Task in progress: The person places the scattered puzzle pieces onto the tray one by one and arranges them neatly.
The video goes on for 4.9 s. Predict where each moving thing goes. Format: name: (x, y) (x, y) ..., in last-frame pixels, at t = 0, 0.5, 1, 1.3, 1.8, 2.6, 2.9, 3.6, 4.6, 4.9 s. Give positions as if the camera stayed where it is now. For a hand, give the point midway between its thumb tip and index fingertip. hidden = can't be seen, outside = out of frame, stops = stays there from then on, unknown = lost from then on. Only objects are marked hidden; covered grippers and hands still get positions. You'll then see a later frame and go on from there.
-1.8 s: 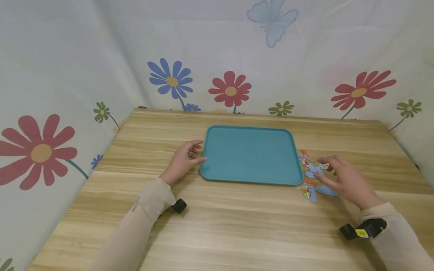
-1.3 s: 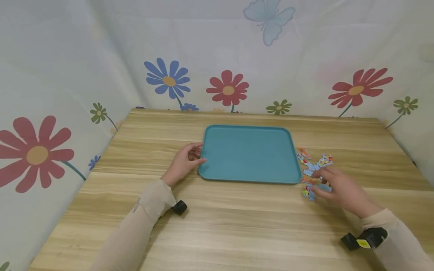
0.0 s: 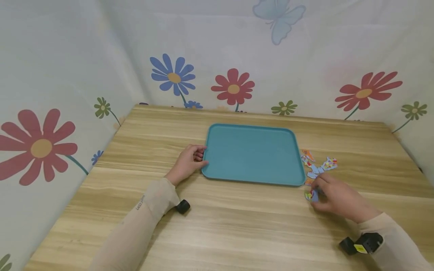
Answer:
blue and yellow puzzle piece: (312, 196) (310, 192) (301, 173) (291, 161) (274, 150) (244, 147) (236, 147) (229, 149) stops
right hand: (305, 194) (302, 191) (295, 173) (286, 163) (269, 152) (239, 147) (232, 147) (225, 149) (228, 143) (233, 140)

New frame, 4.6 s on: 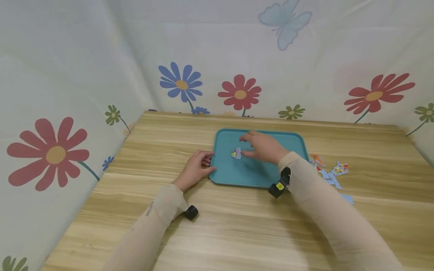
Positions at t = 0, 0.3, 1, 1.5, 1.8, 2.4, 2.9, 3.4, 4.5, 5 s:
orange puzzle piece: (323, 188) (323, 188) (323, 188) (323, 188) (323, 188) (323, 188) (323, 188) (323, 188) (324, 191) (324, 179)
right hand: (236, 148) (241, 145) (269, 142) (288, 149) (299, 158) (313, 173) (314, 185) (313, 188) (317, 190) (319, 179)

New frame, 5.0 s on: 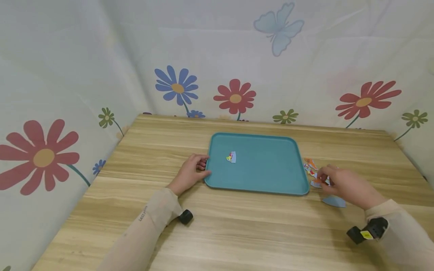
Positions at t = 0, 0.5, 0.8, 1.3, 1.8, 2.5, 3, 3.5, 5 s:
orange puzzle piece: (317, 181) (313, 166) (305, 160) (286, 156) (266, 155) (249, 157) (243, 158) stops
right hand: (312, 181) (306, 167) (297, 162) (280, 157) (262, 155) (246, 158) (241, 158) (240, 159) (252, 158)

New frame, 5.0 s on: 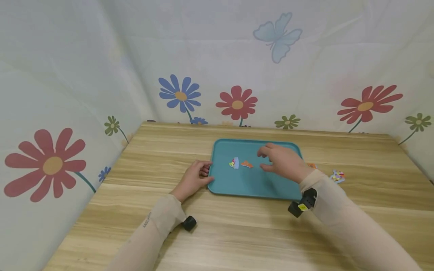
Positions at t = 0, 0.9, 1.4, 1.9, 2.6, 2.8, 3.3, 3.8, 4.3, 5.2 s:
plain light blue puzzle piece: (339, 206) (339, 206) (339, 206) (339, 206) (339, 206) (339, 206) (339, 206) (338, 206) (338, 206) (336, 186)
right hand: (254, 163) (276, 165) (289, 170) (302, 176) (316, 190) (319, 195) (324, 203) (328, 206) (328, 205) (326, 187)

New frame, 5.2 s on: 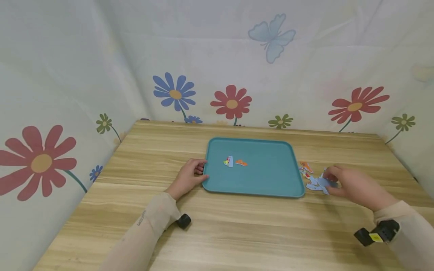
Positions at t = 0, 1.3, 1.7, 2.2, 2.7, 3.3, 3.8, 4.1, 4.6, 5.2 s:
plain light blue puzzle piece: (328, 183) (278, 157) (268, 157) (259, 159) (252, 159) stops
right hand: (318, 185) (275, 159) (264, 159) (255, 159) (248, 160) (245, 161) (247, 157) (251, 155) (261, 154) (277, 158)

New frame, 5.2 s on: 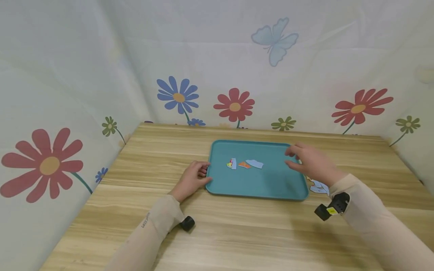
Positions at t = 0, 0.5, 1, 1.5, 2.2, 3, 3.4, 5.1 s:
right hand: (280, 160) (292, 163) (300, 168) (301, 172) (303, 177) (303, 178) (302, 177) (307, 175)

